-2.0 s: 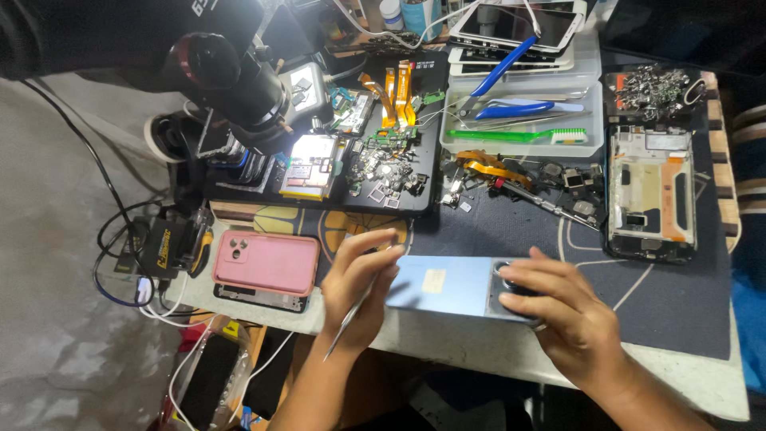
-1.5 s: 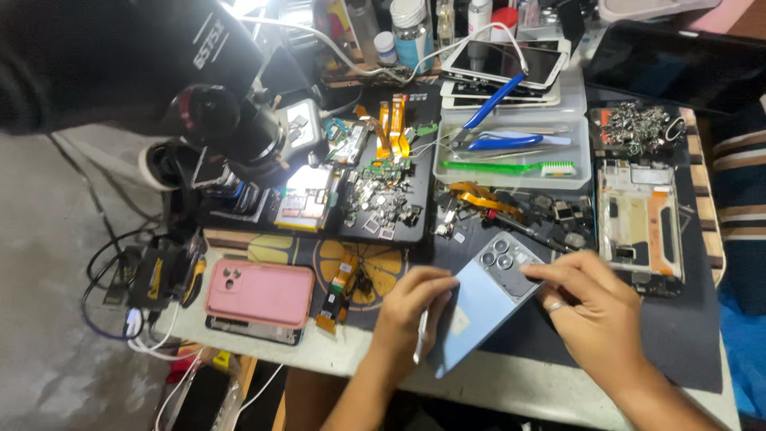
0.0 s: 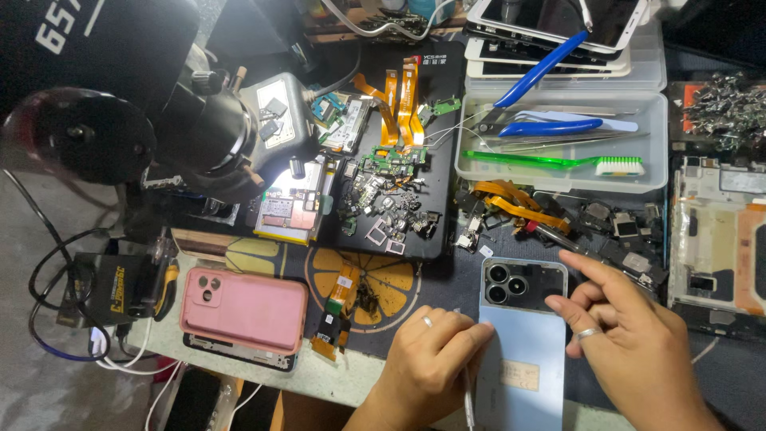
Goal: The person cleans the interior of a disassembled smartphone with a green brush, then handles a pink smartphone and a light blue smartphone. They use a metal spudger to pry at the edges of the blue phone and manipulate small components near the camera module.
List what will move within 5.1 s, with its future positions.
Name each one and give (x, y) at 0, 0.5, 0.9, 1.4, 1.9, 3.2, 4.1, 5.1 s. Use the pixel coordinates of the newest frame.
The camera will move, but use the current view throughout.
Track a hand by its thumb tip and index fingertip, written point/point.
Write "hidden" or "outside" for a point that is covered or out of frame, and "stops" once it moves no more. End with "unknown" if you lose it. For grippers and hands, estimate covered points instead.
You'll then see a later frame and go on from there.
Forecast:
light blue smartphone: (522, 347) (520, 350) (520, 351) (520, 358) (520, 361) (521, 360) (529, 360) (530, 362)
thin metal spudger: (468, 397) (466, 399) (465, 403) (461, 416) (450, 417) outside stops
left hand: (483, 346)/(487, 329) (484, 344)/(486, 331) (482, 348)/(486, 333) (481, 348)/(483, 338) (475, 355)/(484, 346) (486, 367)/(523, 322) (489, 375)/(509, 325) (488, 379)/(501, 340)
right hand: (555, 312)/(565, 257) (551, 312)/(562, 255) (560, 305)/(562, 258) (566, 320)/(570, 271) (559, 378)/(572, 311) (564, 352)/(578, 299) (577, 349)/(586, 302) (576, 345)/(584, 300)

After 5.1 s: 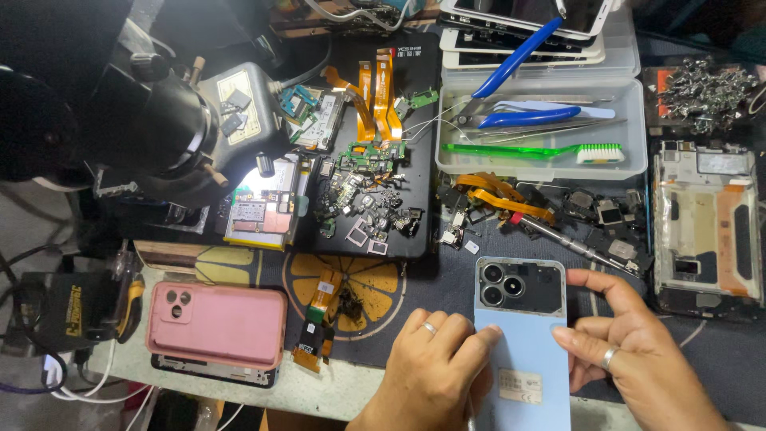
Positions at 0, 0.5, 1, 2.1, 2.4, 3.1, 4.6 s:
light blue smartphone: (522, 350) (522, 346) (516, 345) (509, 362) (506, 362) (508, 361) (550, 413)
thin metal spudger: (470, 417) (470, 411) (467, 410) (461, 427) (461, 427) outside (746, 372)
left hand: (483, 369)/(493, 329) (482, 366)/(492, 329) (479, 359)/(489, 327) (474, 359)/(484, 344) (473, 362)/(483, 345) (474, 361)/(487, 346) (570, 326)/(572, 305)
right hand: (564, 330)/(569, 286) (563, 331)/(568, 282) (555, 329)/(563, 279) (530, 316)/(556, 271) (535, 312)/(555, 272) (535, 312)/(560, 276) (648, 394)/(594, 337)

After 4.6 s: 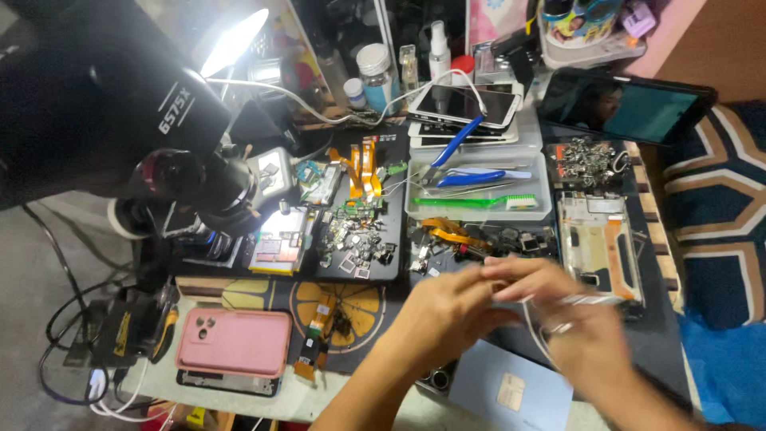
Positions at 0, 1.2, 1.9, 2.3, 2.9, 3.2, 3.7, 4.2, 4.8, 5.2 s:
light blue smartphone: (493, 383) (493, 383) (493, 383) (493, 383) (493, 383) (493, 383) (487, 362) stops
thin metal spudger: (586, 300) (579, 232) (552, 264) (564, 274) (539, 291) hidden hidden hidden hidden hidden
silver screwdriver with red cap: hidden (508, 255) (504, 252) (494, 252) (476, 254) (456, 246) (410, 302) (427, 309) hidden hidden
left hand: (502, 308)/(498, 288) (478, 246)/(481, 240) (483, 251)/(484, 243) (470, 255)/(463, 232) (468, 260)/(437, 226) (454, 263)/(422, 232) (408, 304)/(388, 288) (423, 311)/(410, 295) (422, 313)/(422, 298) (427, 316)/(430, 300)
right hand: (528, 319)/(505, 299) (548, 253)/(545, 232) (548, 268)/(539, 250) (548, 268)/(544, 253) (520, 282)/(518, 266) (506, 304)/(519, 256) (463, 409)/(438, 344) (481, 388)/(443, 341) (481, 388)/(443, 343) (471, 390)/(443, 344)

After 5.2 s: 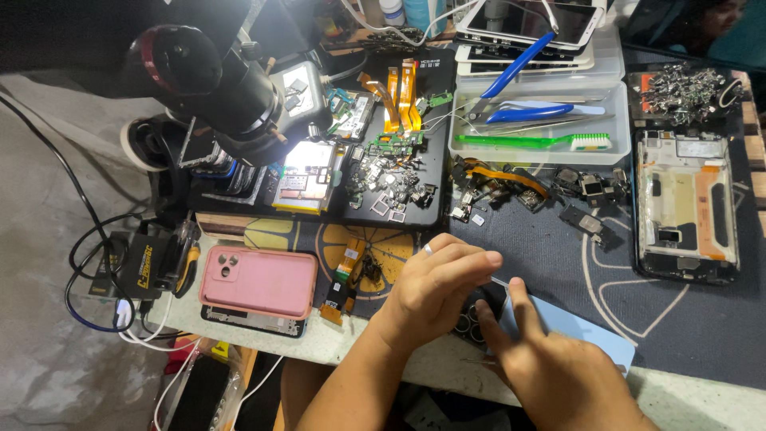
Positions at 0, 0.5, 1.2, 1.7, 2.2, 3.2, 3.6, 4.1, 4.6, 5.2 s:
light blue smartphone: (542, 328) (541, 331) (546, 335) (546, 332) (547, 350) (546, 351) (544, 348) stops
thin metal spudger: hidden hidden (492, 365) (489, 360) (539, 265) (510, 279) (514, 287) (510, 285) stops
silver screwdriver with red cap: hidden hidden hidden hidden (489, 278) (491, 272) (489, 270) (478, 267) (467, 264) (467, 264)
left hand: (481, 272)/(491, 253) (478, 273)/(500, 254) (484, 279)/(483, 252) (484, 280)/(481, 248) (489, 279)/(489, 248) (484, 272)/(492, 249) (481, 273)/(489, 248) (487, 275)/(493, 252) (477, 265)/(449, 234) (475, 261)/(459, 235)
right hand: (514, 355)/(484, 305) (522, 357)/(485, 300) (523, 358)/(486, 309) (515, 357)/(488, 308) (502, 286)/(513, 265) (520, 292)/(500, 250) (512, 291)/(499, 259) (495, 310)/(494, 278) (489, 303)/(493, 273) (488, 300)/(493, 274)

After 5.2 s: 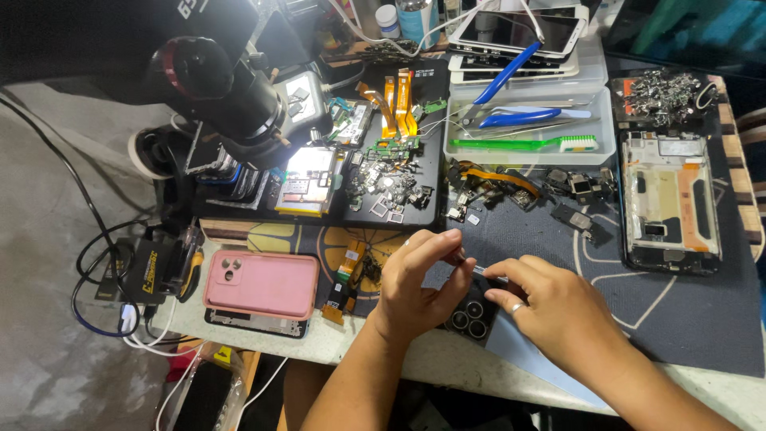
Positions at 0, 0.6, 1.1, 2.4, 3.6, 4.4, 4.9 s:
silver screwdriver with red cap: (463, 259) (460, 254) (452, 248) (477, 266) (480, 269) (479, 264) (473, 271)
left hand: (470, 258)/(455, 231) (466, 262)/(437, 223) (458, 262)/(428, 215) (473, 272)/(475, 244) (475, 272)/(478, 247) (480, 277)/(473, 250) (480, 277)/(476, 246)
right hand: (485, 297)/(488, 272) (489, 289)/(493, 275) (493, 283)/(487, 269) (486, 306)/(484, 275) stops

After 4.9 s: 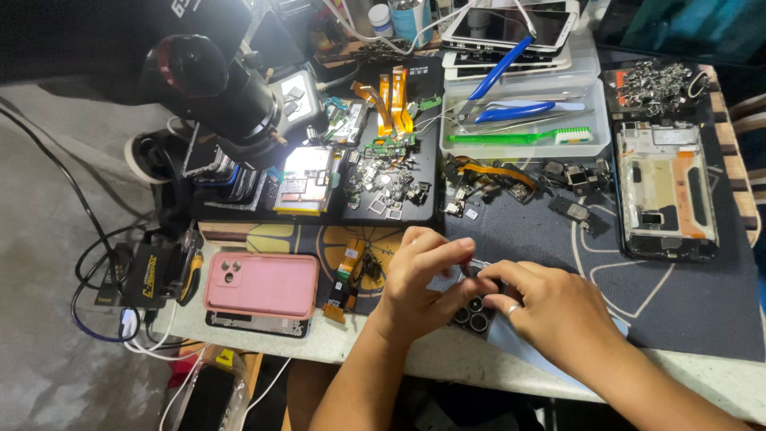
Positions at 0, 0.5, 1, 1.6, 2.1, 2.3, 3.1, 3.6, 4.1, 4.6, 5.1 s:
silver screwdriver with red cap: (469, 266) (470, 265) (472, 267) (477, 261) (457, 258) (458, 261) (460, 260) (459, 260) (462, 260) (452, 258) (451, 257)
left hand: (477, 272)/(471, 241) (476, 271)/(472, 240) (482, 273)/(479, 245) (473, 268)/(474, 239) (474, 258)/(443, 232) (475, 259)/(447, 233) (477, 259)/(453, 236) (477, 259)/(452, 234) (478, 260)/(456, 235) (470, 263)/(434, 234) (470, 264)/(434, 232)

